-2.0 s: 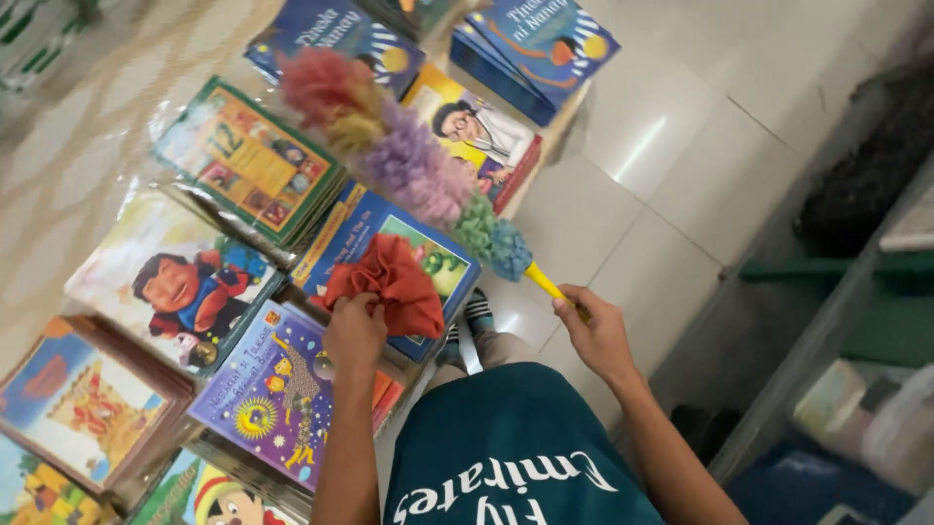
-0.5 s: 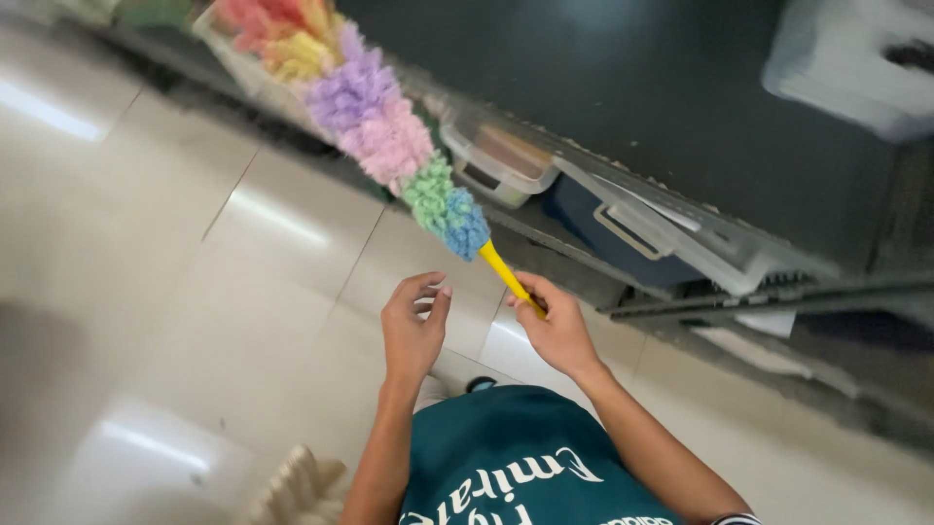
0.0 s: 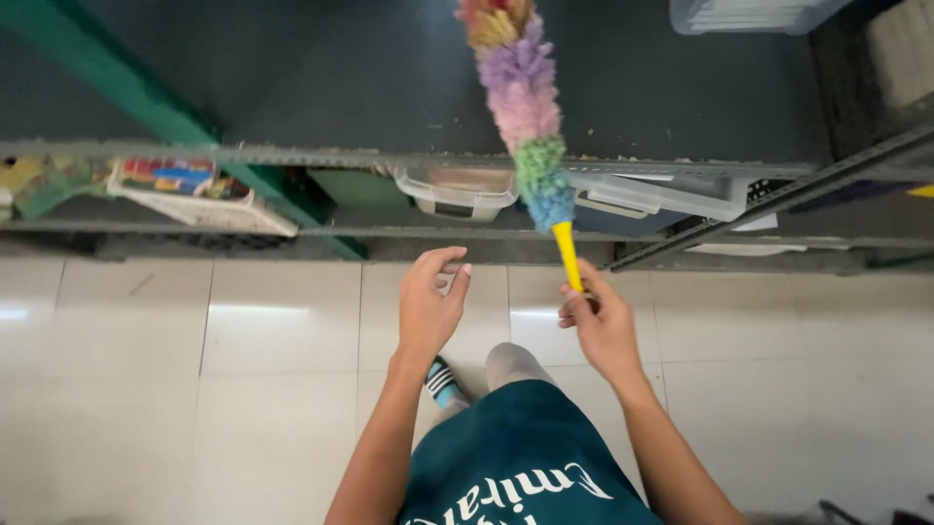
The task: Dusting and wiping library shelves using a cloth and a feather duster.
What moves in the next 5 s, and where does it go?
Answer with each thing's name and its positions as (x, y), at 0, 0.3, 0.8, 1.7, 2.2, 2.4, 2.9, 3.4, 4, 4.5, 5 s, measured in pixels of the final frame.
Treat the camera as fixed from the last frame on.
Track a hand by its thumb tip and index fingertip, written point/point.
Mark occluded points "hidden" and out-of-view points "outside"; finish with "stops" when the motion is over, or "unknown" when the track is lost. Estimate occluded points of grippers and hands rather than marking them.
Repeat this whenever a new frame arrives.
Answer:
rainbow feather duster with yellow handle: (527, 117) (556, 43) (609, 42) (521, 33) (275, 9) (337, 66) outside (230, 80) (215, 106) (242, 62) (278, 106)
left hand: (468, 267)/(464, 251) (466, 223)/(462, 204) (452, 183)/(447, 168) (332, 170)/(327, 151) (263, 183)/(261, 165) (272, 184)/(269, 165) (233, 200)/(227, 180) (168, 204)/(171, 189) (172, 202)/(177, 180) (152, 185)/(157, 168) (121, 121)/(136, 123)
right hand: (569, 291)/(573, 260) (562, 196)/(565, 167) (650, 194)/(640, 160) (554, 179)/(556, 166) (368, 141)/(362, 117) (441, 195)/(438, 170) (366, 84)/(365, 71) (335, 199)/(336, 172) (246, 236)/(260, 206) (283, 168)/(289, 158) (254, 64)/(260, 60)

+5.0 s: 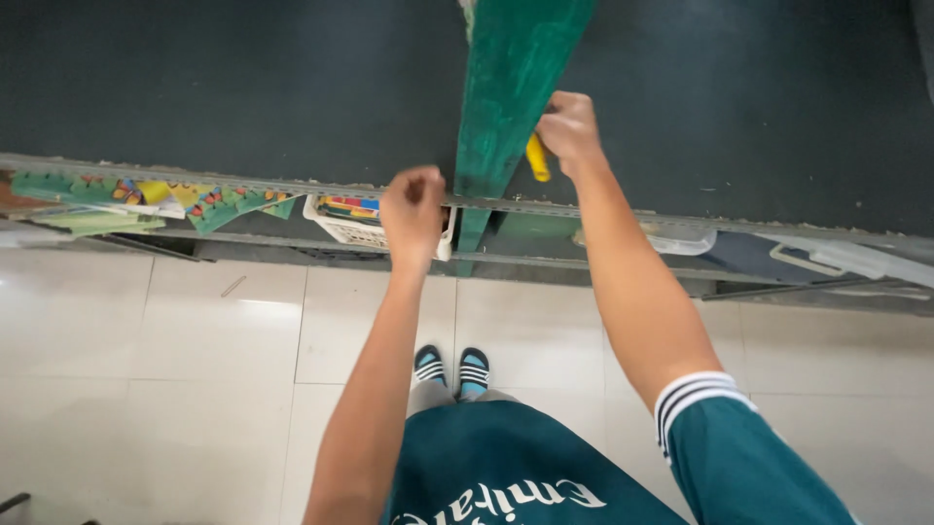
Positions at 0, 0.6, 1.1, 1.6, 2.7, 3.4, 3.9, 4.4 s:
rainbow feather duster with yellow handle: (537, 156) (408, 16) (380, 42) (349, 35) (127, 73) outside (108, 21) outside
left hand: (435, 177)/(440, 177) (401, 150)/(404, 148) (369, 189)/(376, 188) (330, 197)/(329, 182) (148, 186)/(149, 172) (56, 207)/(61, 194) (47, 227)/(53, 215) outside
right hand: (527, 114)/(525, 109) (518, 112)/(506, 108) (406, 203)/(410, 192) (386, 156)/(392, 131) (238, 230)/(238, 204) (158, 96)/(153, 88) (230, 142)/(231, 114) (36, 43)/(34, 33)

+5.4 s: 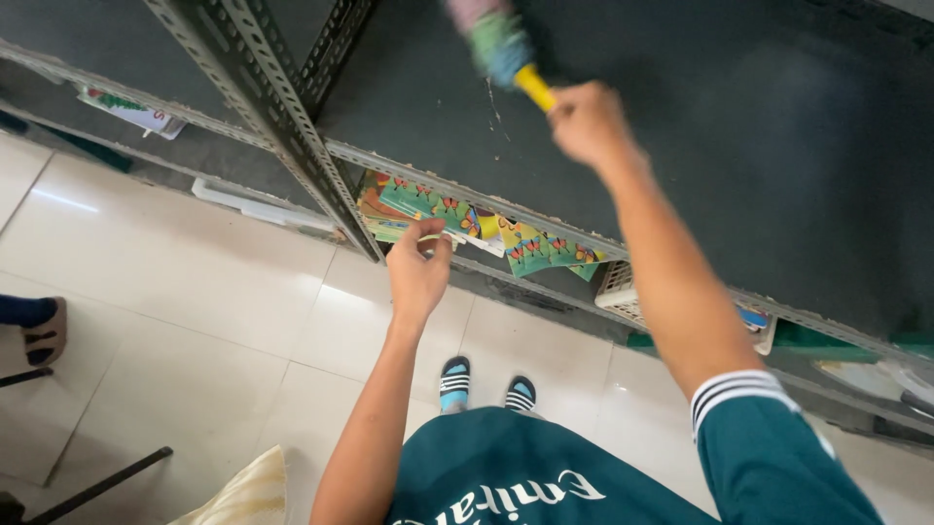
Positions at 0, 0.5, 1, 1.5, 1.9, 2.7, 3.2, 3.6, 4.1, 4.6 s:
rainbow feather duster with yellow handle: (493, 36) (554, 164) (562, 133) (763, 212) (666, 161) (927, 254) (897, 245) outside (910, 290) outside
left hand: (445, 238)/(441, 223) (480, 232)/(481, 219) (524, 241)/(524, 229) (566, 252)/(569, 239) (615, 272)/(617, 259) (747, 349)/(742, 338) (814, 404)/(798, 369) (821, 331)/(818, 306) outside (932, 305)/(922, 295)
right hand: (557, 109)/(549, 97) (670, 321)/(667, 296) (622, 286)/(617, 268) (767, 375)/(770, 349) (706, 323)/(705, 295) (883, 374)/(881, 346) (830, 376)/(820, 357) outside outside outside

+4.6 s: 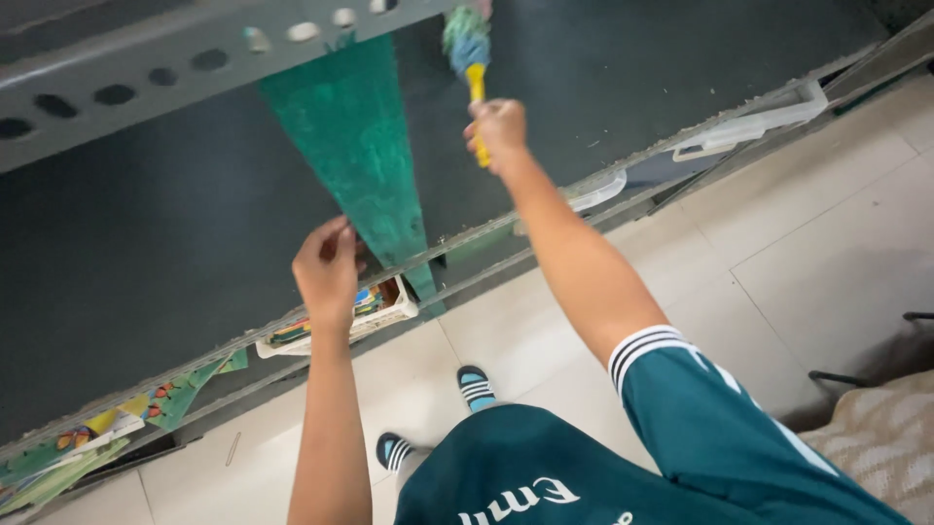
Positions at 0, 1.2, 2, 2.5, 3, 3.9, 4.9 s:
rainbow feather duster with yellow handle: (468, 44) (592, 109) (663, 83) (623, 99) (875, 12) (908, 52) (717, 26)
left hand: (349, 231)/(350, 221) (583, 253)/(578, 237) (729, 231)/(718, 210) (719, 225)/(712, 212) (773, 203)/(764, 195) (804, 209)/(791, 203) (769, 219)/(751, 214)
right hand: (473, 103)/(473, 108) (624, 237)/(621, 223) (732, 213)/(720, 200) (740, 207)/(721, 198) (913, 132)/(897, 124) outside (791, 131)/(775, 119)

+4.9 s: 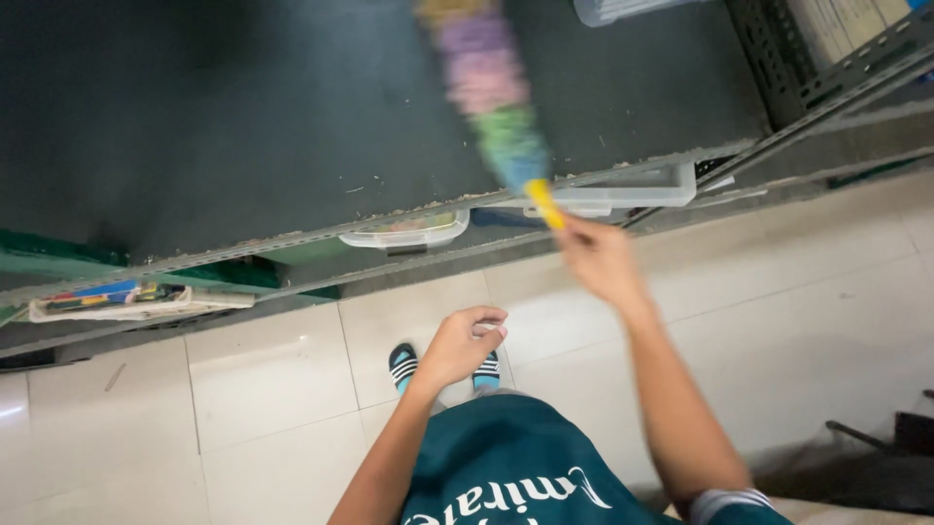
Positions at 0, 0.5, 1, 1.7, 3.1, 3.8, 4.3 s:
rainbow feather duster with yellow handle: (492, 90) (457, 112) (239, 105) (47, 182) (40, 138) outside outside
left hand: (502, 328)/(503, 313) (472, 327)/(472, 311) (345, 260)/(332, 237) (245, 302)/(234, 271) (63, 286)/(86, 284) outside/(28, 205) outside
right hand: (558, 234)/(556, 214) (570, 249)/(564, 225) (336, 228)/(332, 197) (225, 269)/(212, 247) (105, 175)/(109, 161) (8, 193)/(32, 186) outside

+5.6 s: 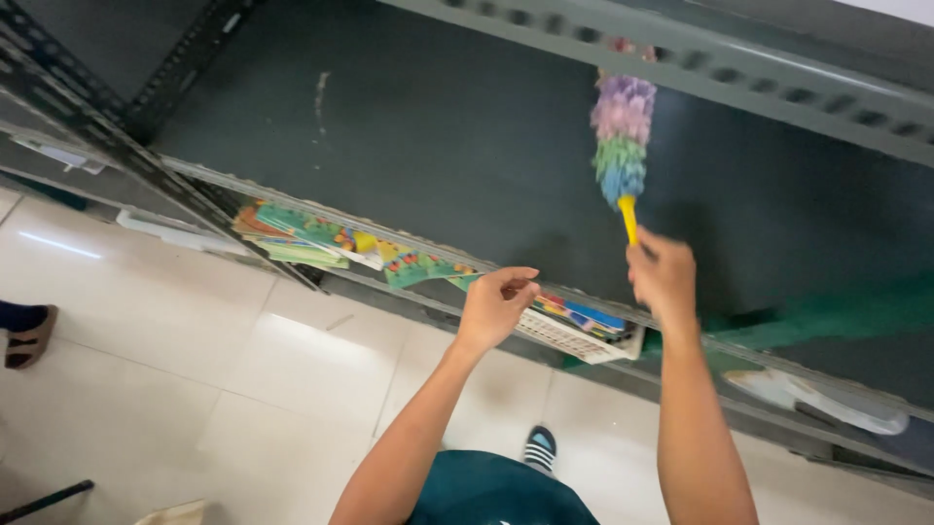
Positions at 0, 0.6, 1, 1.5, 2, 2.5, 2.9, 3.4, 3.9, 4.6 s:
rainbow feather duster with yellow handle: (623, 128) (454, 75) (406, 50) (332, 27) (261, 61) (210, 142) (272, 161) (322, 55) (285, 20) (231, 58)
left hand: (537, 287)/(536, 273) (428, 243)/(431, 233) (396, 255)/(400, 247) (327, 265)/(334, 260) (310, 264)/(318, 255) (353, 282)/(357, 278) (380, 301)/(386, 290) (319, 293)/(326, 282) (270, 274)/(279, 269) (241, 181)/(253, 170)
right hand: (631, 248)/(632, 230) (471, 191)/(479, 173) (431, 148)/(437, 129) (362, 71)/(367, 53) (317, 141)/(317, 120) (308, 266)/(301, 239) (378, 291)/(373, 263) (385, 163)/(386, 144) (324, 102)/(328, 96) (250, 180)/(264, 164)

